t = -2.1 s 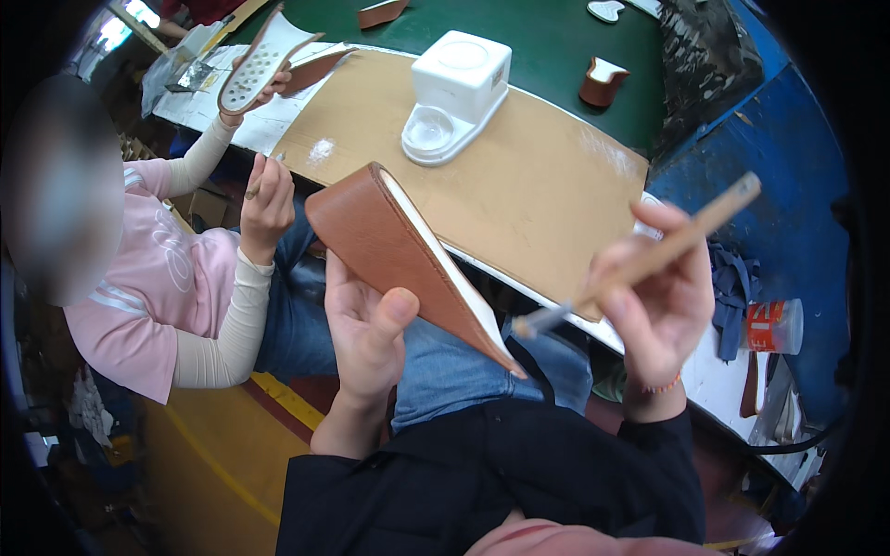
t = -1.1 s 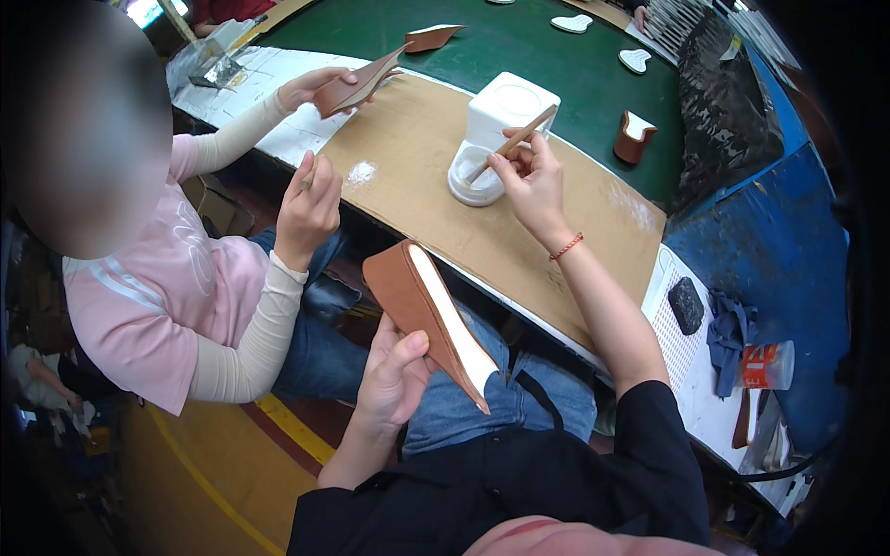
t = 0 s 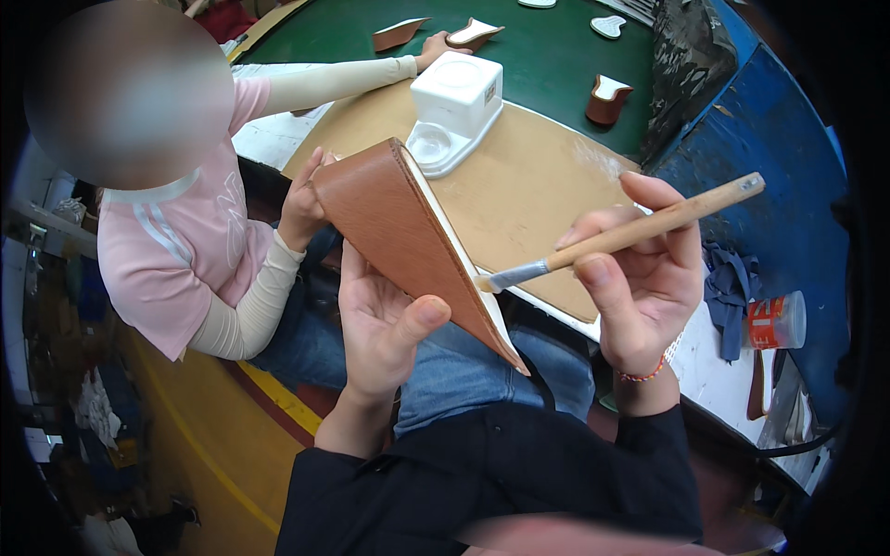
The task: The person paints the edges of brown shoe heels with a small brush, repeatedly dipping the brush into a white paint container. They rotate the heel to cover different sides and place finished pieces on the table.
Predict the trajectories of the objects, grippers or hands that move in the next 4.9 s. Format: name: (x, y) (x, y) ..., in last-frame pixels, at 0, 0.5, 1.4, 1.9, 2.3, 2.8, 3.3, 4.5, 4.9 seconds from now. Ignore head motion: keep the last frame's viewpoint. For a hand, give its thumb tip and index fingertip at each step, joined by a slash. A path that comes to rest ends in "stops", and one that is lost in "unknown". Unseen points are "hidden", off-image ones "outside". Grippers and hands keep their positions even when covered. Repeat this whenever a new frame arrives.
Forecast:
small wooden-handled brush: (623, 236) (634, 265) (642, 264) (650, 277) (659, 294) (646, 254) (647, 277) (670, 294) (662, 322)
brown wedge shoe heel: (407, 243) (411, 235) (403, 241) (393, 232) (393, 230) (399, 232) (392, 228) (414, 230) (413, 236)
left hand: (439, 306)/(384, 207) (442, 298)/(386, 207) (444, 309)/(374, 210) (432, 300)/(365, 207) (420, 291)/(364, 206) (431, 289)/(369, 203) (423, 286)/(361, 207) (409, 259)/(389, 200) (414, 268)/(384, 203)
right hand: (582, 270)/(626, 176) (583, 302)/(624, 205) (589, 301)/(638, 189) (589, 315)/(638, 203) (588, 335)/(640, 228) (601, 285)/(650, 180) (585, 315)/(636, 209) (617, 325)/(683, 239) (590, 346)/(653, 277)

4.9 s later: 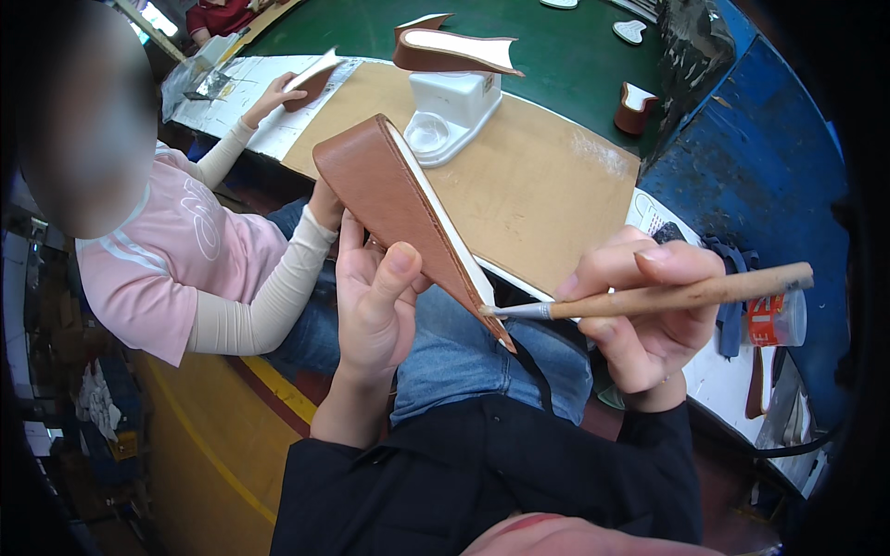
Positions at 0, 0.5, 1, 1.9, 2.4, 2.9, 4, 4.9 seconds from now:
small wooden-handled brush: (651, 299) (658, 337) (668, 297) (610, 219) (590, 209) (591, 217) (608, 217) (601, 217)
brown wedge shoe heel: (403, 215) (403, 216) (411, 201) (586, 51) (516, 52) (531, 60) (557, 66) (557, 66)
brown wedge shoe heel: (452, 53) (452, 53) (452, 53) (452, 53) (452, 53) (452, 53) (499, 62) (475, 226)
left hand: (404, 247)/(378, 186) (394, 234)/(385, 183) (412, 221)/(403, 144) (601, 74)/(558, 34) (528, 65)/(503, 49) (528, 73)/(519, 67) (508, 101)/(491, 69) (452, 209)/(507, 207)
right hand: (578, 324)/(639, 250) (594, 362)/(670, 304) (613, 328)/(666, 262) (601, 226)/(605, 205) (582, 214)/(584, 200) (586, 221)/(587, 204) (604, 220)/(606, 201) (602, 220)/(599, 200)

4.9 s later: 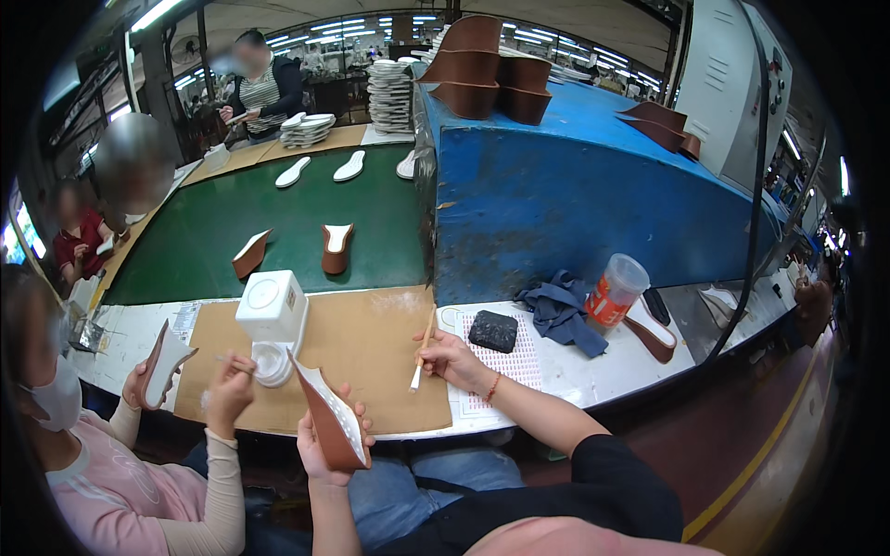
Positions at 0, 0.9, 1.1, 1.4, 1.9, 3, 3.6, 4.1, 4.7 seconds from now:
small wooden-handled brush: (423, 349) (420, 344) (423, 346) (422, 340) (330, 311) (278, 320) (302, 336) (375, 378) (391, 352)
brown wedge shoe heel: (331, 414) (385, 482) (393, 482) (356, 468) (335, 472) (306, 492) (318, 495) (357, 503) (361, 501)
left hand: (308, 410)/(346, 388) (365, 494)/(394, 447) (366, 487)/(399, 450) (332, 468)/(350, 439) (325, 468)/(323, 440) (301, 483)/(275, 443) (317, 489)/(286, 434) (363, 504)/(332, 439) (375, 510)/(346, 444)
right hand: (423, 351)/(415, 337) (419, 350)/(411, 336) (421, 351)/(414, 337) (418, 341)/(413, 327) (330, 311)/(328, 296) (273, 336)/(273, 318) (302, 339)/(293, 309) (367, 411)/(357, 330) (378, 376)/(379, 290)

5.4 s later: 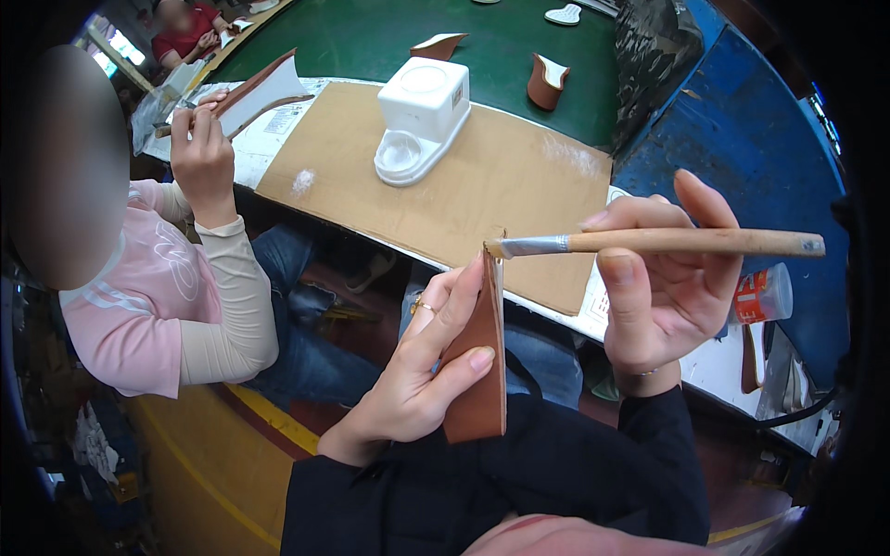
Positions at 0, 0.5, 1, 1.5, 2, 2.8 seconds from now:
small wooden-handled brush: (656, 242) (646, 262) (631, 277) (624, 286) (623, 296) (614, 310)
brown wedge shoe heel: (477, 353) (483, 342) (482, 334) (480, 321) (469, 309) (451, 288)
left hand: (487, 361)/(485, 261) (487, 347)/(467, 247) (484, 334)/(454, 236) (478, 323)/(444, 228) unknown
right hand: (610, 256)/(690, 158) (581, 279)/(675, 177) (567, 295)/(667, 209) (562, 303)/(659, 230) (562, 311)/(652, 246) (563, 325)/(639, 262)

